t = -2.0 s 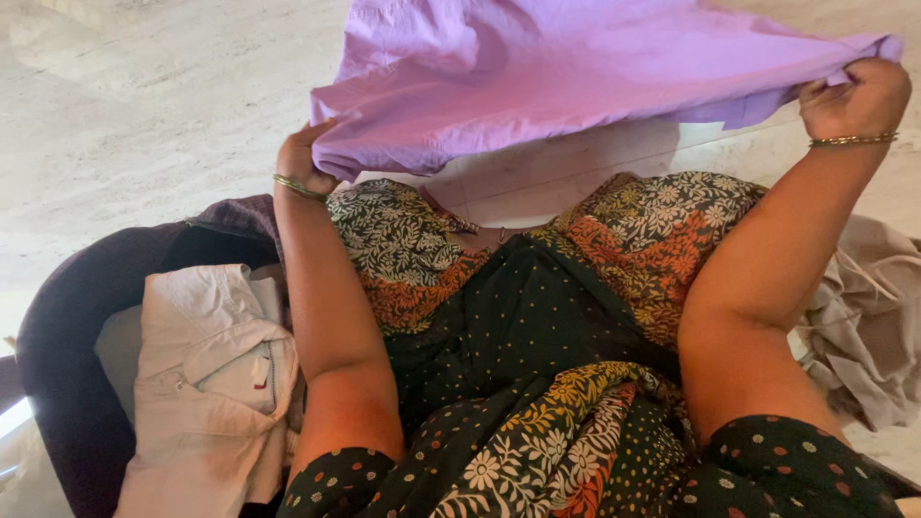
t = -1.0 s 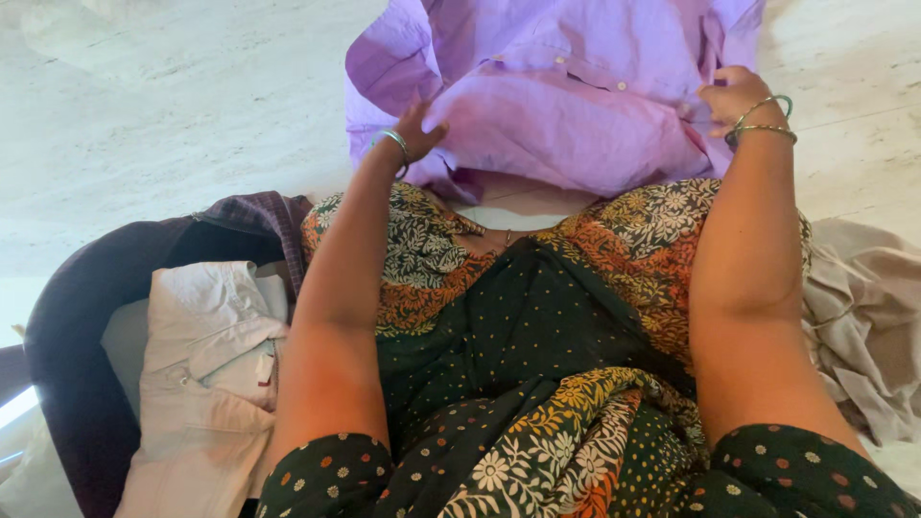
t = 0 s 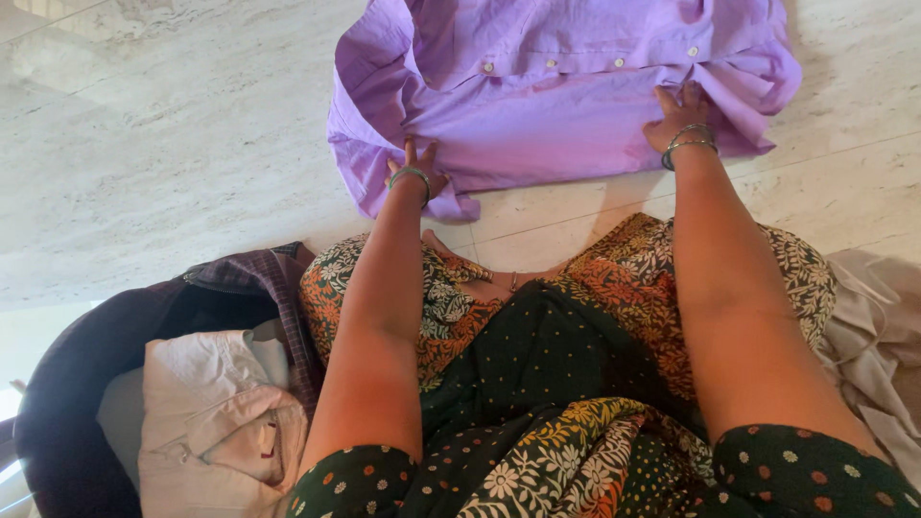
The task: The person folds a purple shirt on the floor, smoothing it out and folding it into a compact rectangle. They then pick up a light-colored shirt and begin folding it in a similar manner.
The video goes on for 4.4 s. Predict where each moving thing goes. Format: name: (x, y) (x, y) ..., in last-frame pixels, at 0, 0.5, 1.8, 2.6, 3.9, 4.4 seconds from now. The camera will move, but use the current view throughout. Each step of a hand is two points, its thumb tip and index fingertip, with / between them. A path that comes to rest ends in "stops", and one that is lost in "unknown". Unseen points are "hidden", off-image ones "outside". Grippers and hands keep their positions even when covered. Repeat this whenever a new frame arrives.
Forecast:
purple button-up shirt: (554, 86) (562, 93) (591, 87) (609, 92) (594, 109) (581, 106)
left hand: (447, 178)/(434, 142) (386, 158)/(334, 156) (370, 143)/(367, 132) unknown
right hand: (651, 127)/(662, 86) (753, 120)/(790, 112) (860, 70)/(858, 71) outside (672, 133)/(699, 90) (664, 130)/(674, 117)

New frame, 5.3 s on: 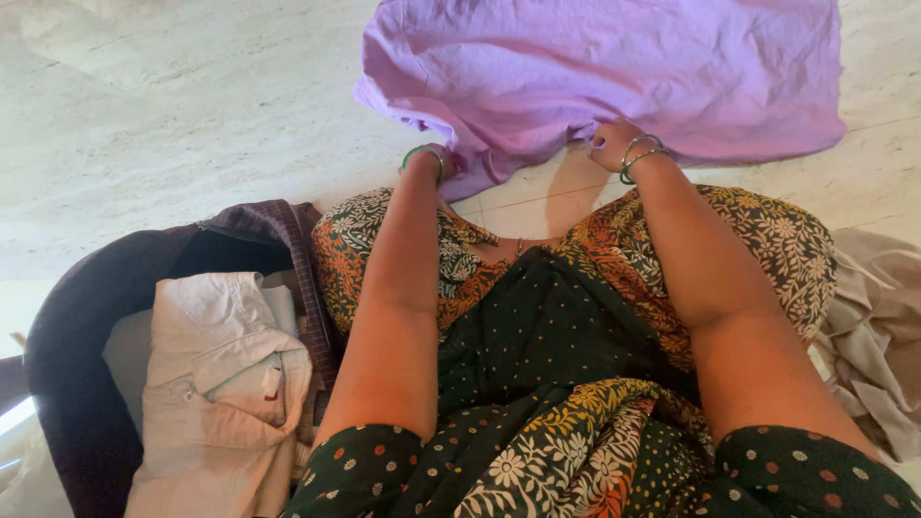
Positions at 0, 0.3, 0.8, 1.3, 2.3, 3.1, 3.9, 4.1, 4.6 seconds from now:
purple button-up shirt: (597, 69) (596, 69) (566, 63) (568, 49) (575, 65) (563, 59) (566, 30) (565, 26) (578, 50)
left hand: (458, 170)/(446, 150) (416, 90)/(417, 88) (333, 123)/(346, 116) (373, 114)/(379, 133) (367, 136)/(349, 129) (419, 151)/(435, 114) (422, 134)/(425, 80) (423, 132)/(428, 80) (425, 149)/(414, 133)
right hand: (590, 156)/(597, 139) (590, 158)/(604, 112) (734, 86)/(746, 79) (786, 54)/(762, 58) (763, 94)/(774, 91) (670, 96)/(699, 49) (667, 45)/outside (677, 45)/outside (715, 88)/(762, 56)

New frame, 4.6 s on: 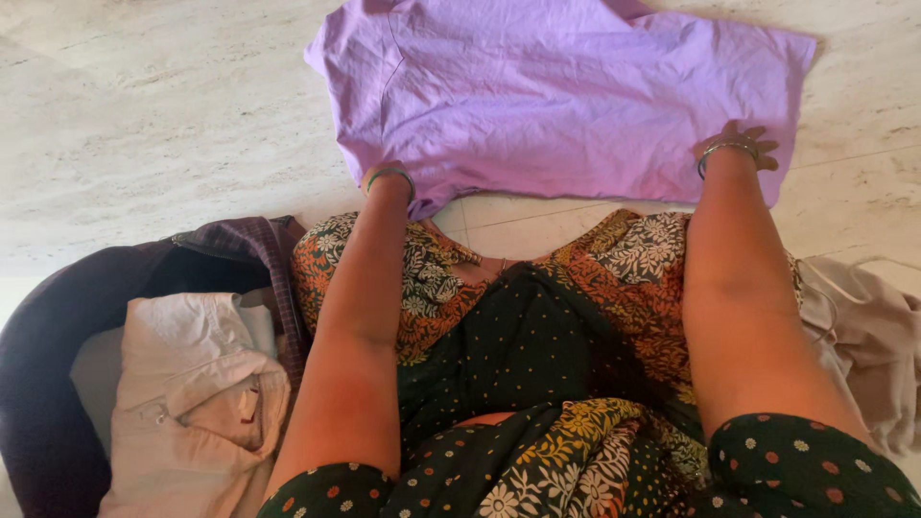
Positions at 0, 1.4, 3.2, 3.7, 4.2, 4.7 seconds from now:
purple button-up shirt: (561, 101) (555, 105) (587, 94) (567, 143) (570, 150) (564, 154)
left hand: (405, 190)/(394, 172) (367, 156)/(368, 158) (249, 151)/(270, 118) (394, 218)/(383, 202) (398, 230)/(374, 201) (405, 242)/(421, 220)
right hand: (691, 144)/(735, 116) (745, 174)/(733, 181) outside (785, 198)/(786, 209) (811, 208)/(844, 214) (655, 171)/(663, 147)

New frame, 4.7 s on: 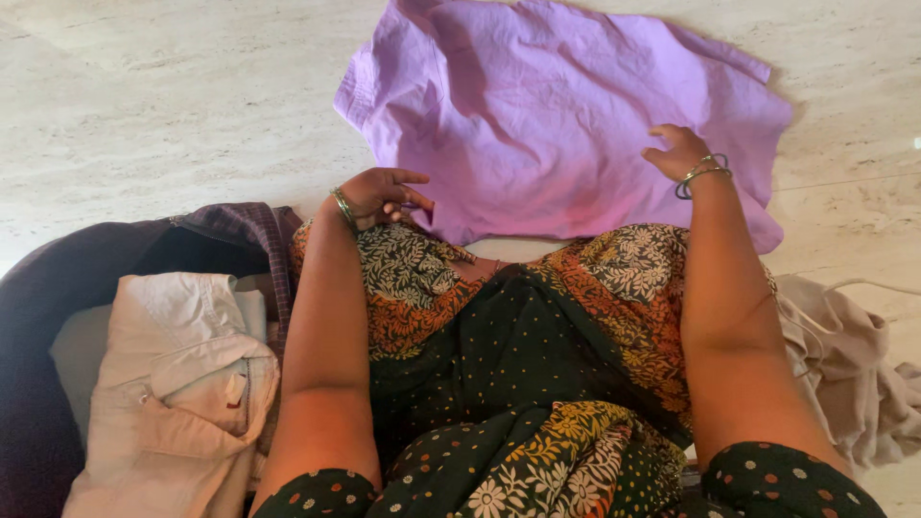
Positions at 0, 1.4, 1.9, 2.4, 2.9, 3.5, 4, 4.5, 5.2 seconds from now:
left hand: (406, 198)/(422, 181) (401, 167)/(398, 151) (419, 171)/(424, 158) (418, 179)/(426, 153) (387, 160)/(388, 138) (401, 190)/(396, 165) (377, 193)/(363, 184) (429, 184)/(412, 137) (423, 190)/(409, 143)
right hand: (643, 153)/(651, 133) (487, 172)/(481, 170) (455, 207)/(474, 158) (471, 195)/(478, 161) (513, 149)/(512, 135) (510, 159)/(523, 136) (492, 195)/(494, 161) (474, 172)/(474, 146) (535, 142)/(551, 114)

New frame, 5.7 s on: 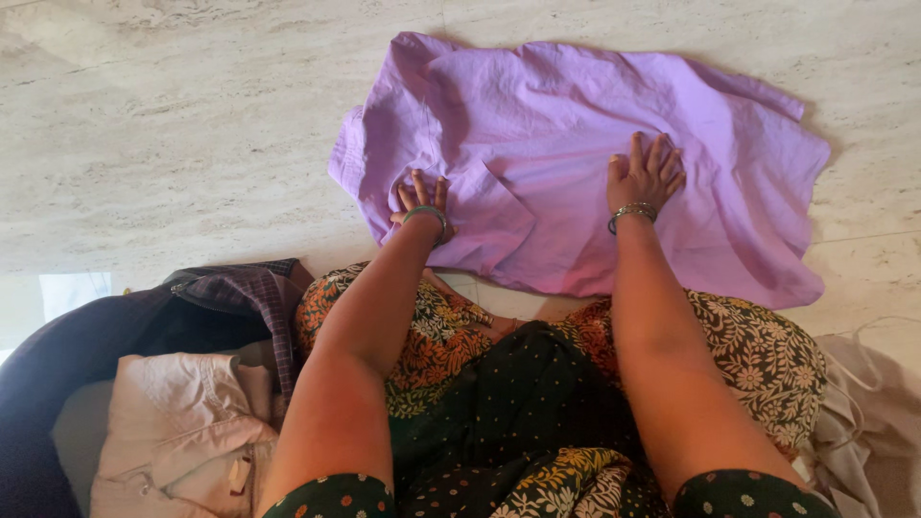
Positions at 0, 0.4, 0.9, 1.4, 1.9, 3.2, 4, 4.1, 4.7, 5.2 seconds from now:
purple button-up shirt: (580, 165) (618, 176) (661, 196) (675, 198) (683, 195) (693, 211) (669, 198) (673, 195) (674, 181) (659, 179)
left hand: (462, 229)/(442, 177) (487, 255)/(474, 201) (522, 247)/(509, 222) (437, 126)/(431, 140) (522, 182)/(519, 157) (456, 211)/(453, 200) (475, 178)/(469, 116) (481, 184)/(484, 135) (416, 131)/(405, 103) (512, 150)/(485, 144)
right hand: (613, 160)/(637, 134) (662, 163)/(688, 135) (702, 183)/(724, 155) (552, 203)/(556, 165) (547, 203)/(550, 170) (742, 158)/(775, 142) (713, 155)/(709, 140) (718, 164)/(710, 145) (612, 234)/(596, 232) (597, 165)/(607, 145)

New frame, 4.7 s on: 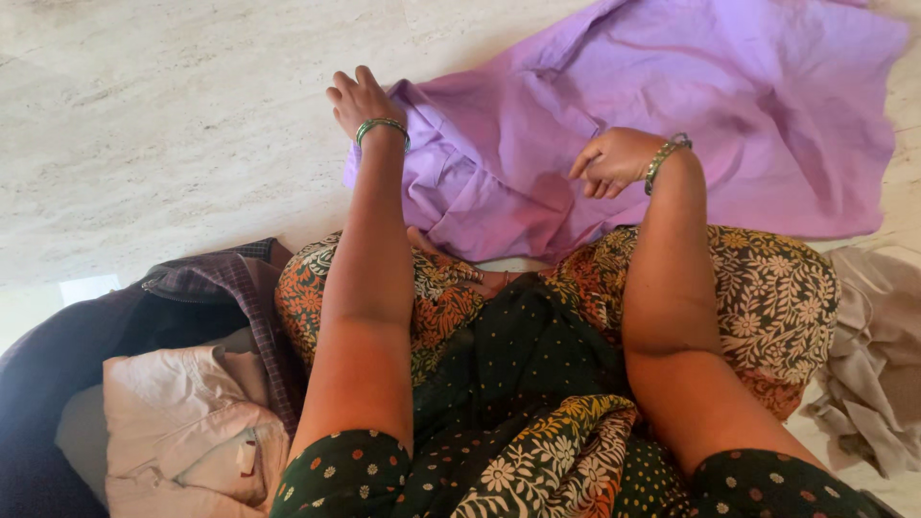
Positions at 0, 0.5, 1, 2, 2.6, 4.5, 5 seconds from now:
purple button-up shirt: (648, 115) (633, 116) (628, 117) (610, 103) (579, 122) (618, 196) (571, 180)
left hand: (379, 103)/(363, 74) (481, 108)/(453, 107) (429, 72)/(411, 59) (386, 76)/(344, 48) (473, 169)/(460, 128) unknown
right hand: (589, 178)/(574, 180) (570, 112)/(577, 89) (530, 128)/(530, 87) (487, 144)/(478, 110) (595, 123)/(615, 90) (702, 218)/(713, 208) (724, 220)/(736, 216)

